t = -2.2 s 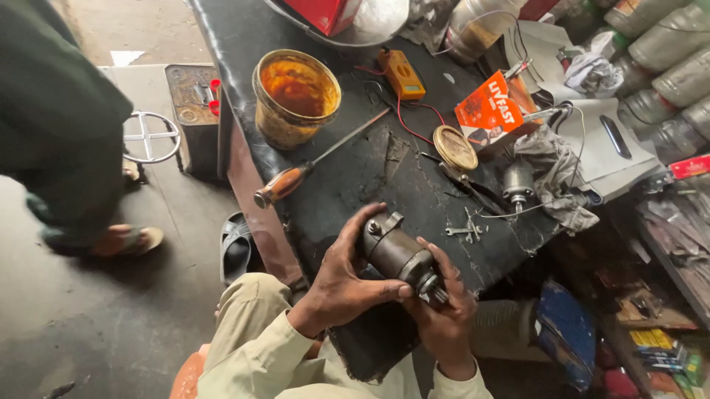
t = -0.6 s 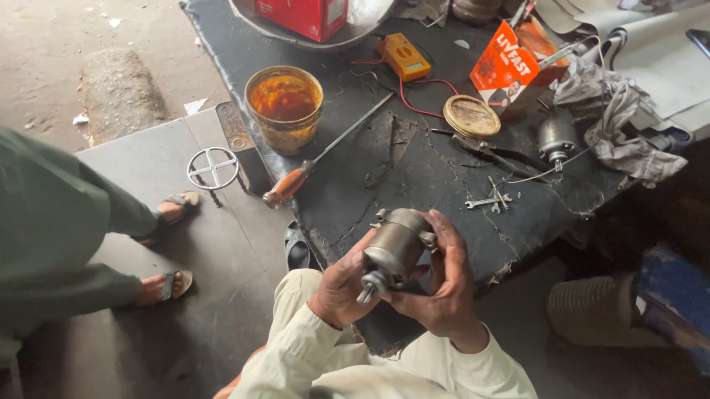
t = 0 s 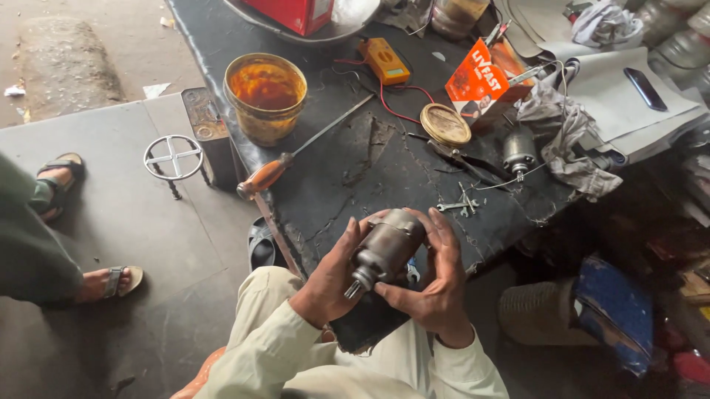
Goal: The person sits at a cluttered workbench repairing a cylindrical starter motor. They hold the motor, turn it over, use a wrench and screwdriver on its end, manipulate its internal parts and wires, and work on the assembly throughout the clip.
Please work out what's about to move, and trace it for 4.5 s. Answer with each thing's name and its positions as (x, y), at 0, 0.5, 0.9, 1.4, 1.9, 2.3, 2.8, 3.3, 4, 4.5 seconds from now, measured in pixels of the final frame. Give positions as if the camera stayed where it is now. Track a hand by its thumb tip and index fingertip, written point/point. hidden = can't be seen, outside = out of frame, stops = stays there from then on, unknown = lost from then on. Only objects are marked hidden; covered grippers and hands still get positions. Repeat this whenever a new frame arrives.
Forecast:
dark cylindrical starter motor: (386, 249) (366, 244) (389, 246) (381, 257) (373, 248) (375, 238) (379, 240) (378, 236) stops
left hand: (349, 219)/(393, 214) (336, 215)/(395, 226) (365, 224)/(399, 237) (341, 216)/(393, 228) (342, 219)/(391, 226) (339, 222)/(371, 210) (344, 230)/(360, 211) (358, 234)/(361, 212) (368, 236)/(366, 212) (363, 232)/(366, 210)
right hand: (380, 288)/(434, 209) (363, 290)/(420, 207) (387, 285)/(446, 206) (377, 296)/(401, 233) (374, 278)/(412, 219) (365, 280)/(403, 254) (380, 274)/(412, 243) (372, 272)/(410, 238) (378, 270)/(417, 235) (381, 270)/(413, 233)

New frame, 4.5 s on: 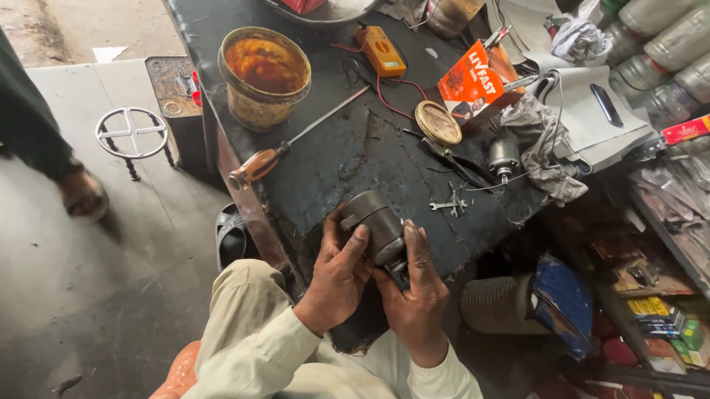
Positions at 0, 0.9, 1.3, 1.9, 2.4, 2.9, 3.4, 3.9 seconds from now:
dark cylindrical starter motor: (376, 229) (375, 230) (372, 232) (360, 237) (360, 230) (353, 223) (362, 224) (366, 230)
bent piece of thin wire: (440, 171) (440, 171) (440, 171) (440, 171) (440, 171) (446, 169) (454, 166) (407, 248)
left hand: (358, 227)/(358, 203) (355, 224)/(359, 201) (349, 224)/(360, 198) (331, 215)/(345, 196) (347, 206)/(353, 186) (337, 199)/(347, 181) (342, 201)/(360, 184) (352, 206)/(360, 189)
right hand: (374, 266)/(411, 230) (366, 266)/(409, 227) (358, 268)/(402, 232) (372, 290)/(387, 245) (473, 226)/(476, 220) (443, 170)/(444, 173) (457, 175)/(451, 166) (410, 218)/(400, 215)

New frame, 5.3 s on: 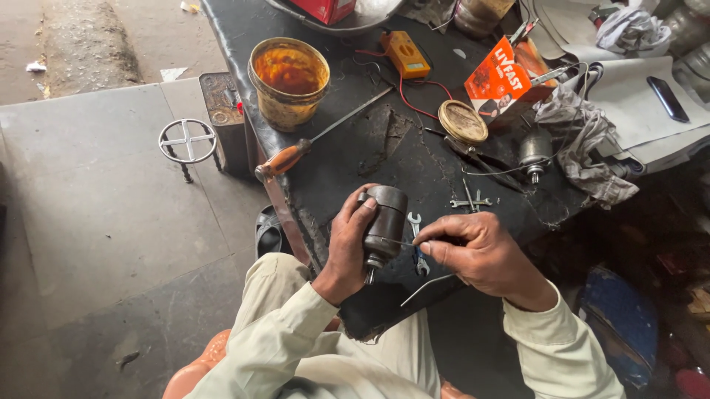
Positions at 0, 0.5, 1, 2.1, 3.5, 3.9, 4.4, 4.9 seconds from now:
dark cylindrical starter motor: (383, 226) (382, 227) (383, 227) (368, 220) (364, 207) (364, 196) (375, 207) (375, 207)
bent piece of thin wire: (430, 282) (431, 277) (425, 248) (426, 176) (443, 195) stops
long thin metal bolt: (468, 194) (468, 194) (468, 194) (468, 194) (468, 194) (467, 186) (466, 209) (418, 216)
left hand: (369, 202)/(383, 190) (368, 200)/(383, 188) (369, 200)/(387, 189) (347, 189)/(375, 182) (383, 228)/(367, 177) (384, 218)/(368, 168) (391, 236)/(376, 176) (390, 233)/(379, 178)
right hand: (428, 251)/(419, 247) (428, 247)/(421, 245) (431, 215)/(424, 215) (437, 180)/(444, 165) (420, 208)/(411, 201) (474, 203)/(482, 198) (492, 209)/(498, 202) (424, 218)/(437, 213)

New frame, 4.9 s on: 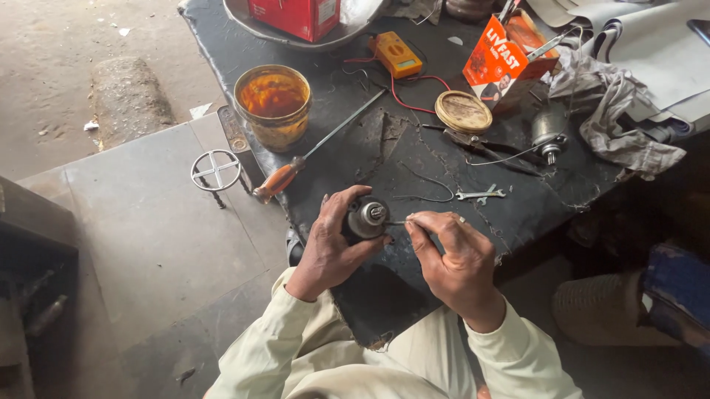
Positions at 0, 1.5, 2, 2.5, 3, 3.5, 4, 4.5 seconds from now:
dark cylindrical starter motor: (366, 218) (346, 209) (333, 212) (335, 206) (331, 212) (340, 215) stops
long thin metal bolt: (404, 223) (454, 207) (455, 205) (455, 221) (446, 220) (448, 218) (443, 230) (439, 211)
dark-handled pliers: (484, 147) (484, 147) (484, 147) (484, 147) (484, 147) (484, 147) (484, 147) (463, 133)
left hand: (385, 242)/(366, 190) (366, 232)/(343, 182) (357, 227)/(329, 181) (358, 223)/(336, 181) (354, 229)/(330, 184) (360, 232)/(335, 186) stops
right hand: (409, 225)/(418, 218) (477, 206)/(481, 196) (476, 201)/(479, 195) (484, 208)/(483, 199) (473, 213)/(472, 206) (468, 210)/(470, 207) (458, 214)/(462, 204) (473, 145)/(477, 138)

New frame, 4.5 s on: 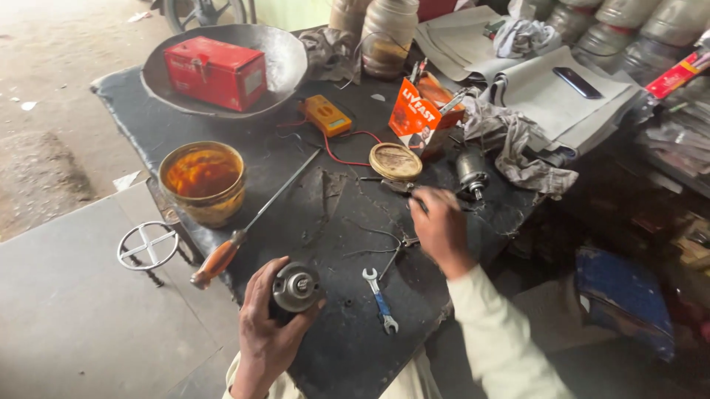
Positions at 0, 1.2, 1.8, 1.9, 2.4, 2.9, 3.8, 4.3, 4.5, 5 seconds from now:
dark cylindrical starter motor: (295, 289) (292, 288) (287, 301) (286, 309) (286, 289) (293, 286) (295, 269) (356, 281) (358, 280) (295, 269)
long dark metal bolt: (371, 178) (371, 178) (363, 170) (371, 181) (421, 254) (414, 267) (401, 264) (395, 267) stops
dark-handled pliers: (402, 187) (409, 212) stops
left hand: (318, 305)/(285, 262) (317, 304)/(283, 259) (310, 310)/(278, 270) (275, 297)/(278, 279) (310, 301)/(276, 259) (319, 297)/(289, 256) (315, 284)/(293, 244) (359, 298)/(359, 249) (363, 303)/(365, 254) (313, 281)/(286, 240)
right hand: (412, 200)/(415, 193) (395, 176)/(392, 164) (380, 174)/(378, 168) (381, 178)/(382, 176) (425, 270)/(425, 266) (428, 283)/(430, 276) (412, 272)/(414, 267) (401, 275)/(408, 264) (405, 273)/(410, 269) (406, 270)/(406, 263)

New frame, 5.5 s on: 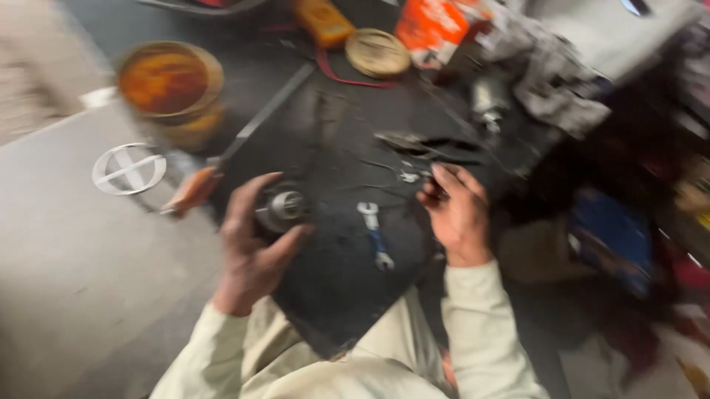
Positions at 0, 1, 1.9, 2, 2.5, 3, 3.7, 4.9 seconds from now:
dark cylindrical starter motor: (282, 209) (223, 209) (270, 223) (270, 222) (273, 228) (280, 228) (282, 230) (291, 221)
long thin metal bolt: (405, 206) (434, 220) (407, 227) (403, 228) (387, 232) (325, 225) (321, 228) hidden
long dark metal bolt: (401, 193) (424, 195) (409, 207) (407, 209) (397, 217) (341, 227) hidden hidden
blue-handled open-end wrench: (376, 236) (376, 236) (371, 207) (363, 222) (338, 238) (338, 238) hidden hidden
left hand: (307, 228)/(277, 178) (202, 221)/(193, 172) (297, 238)/(264, 190) (298, 237)/(264, 190) (299, 250)/(262, 195) (309, 253)/(269, 195) (309, 253)/(268, 197) (318, 248)/(282, 188)
right hand: (440, 170)/(439, 168) (451, 183)/(443, 182) (382, 234)/(388, 223) (380, 245)/(383, 231) (393, 221)/(394, 207) (326, 230)/(338, 219) (311, 238)/(306, 222) (321, 234)/(316, 223)

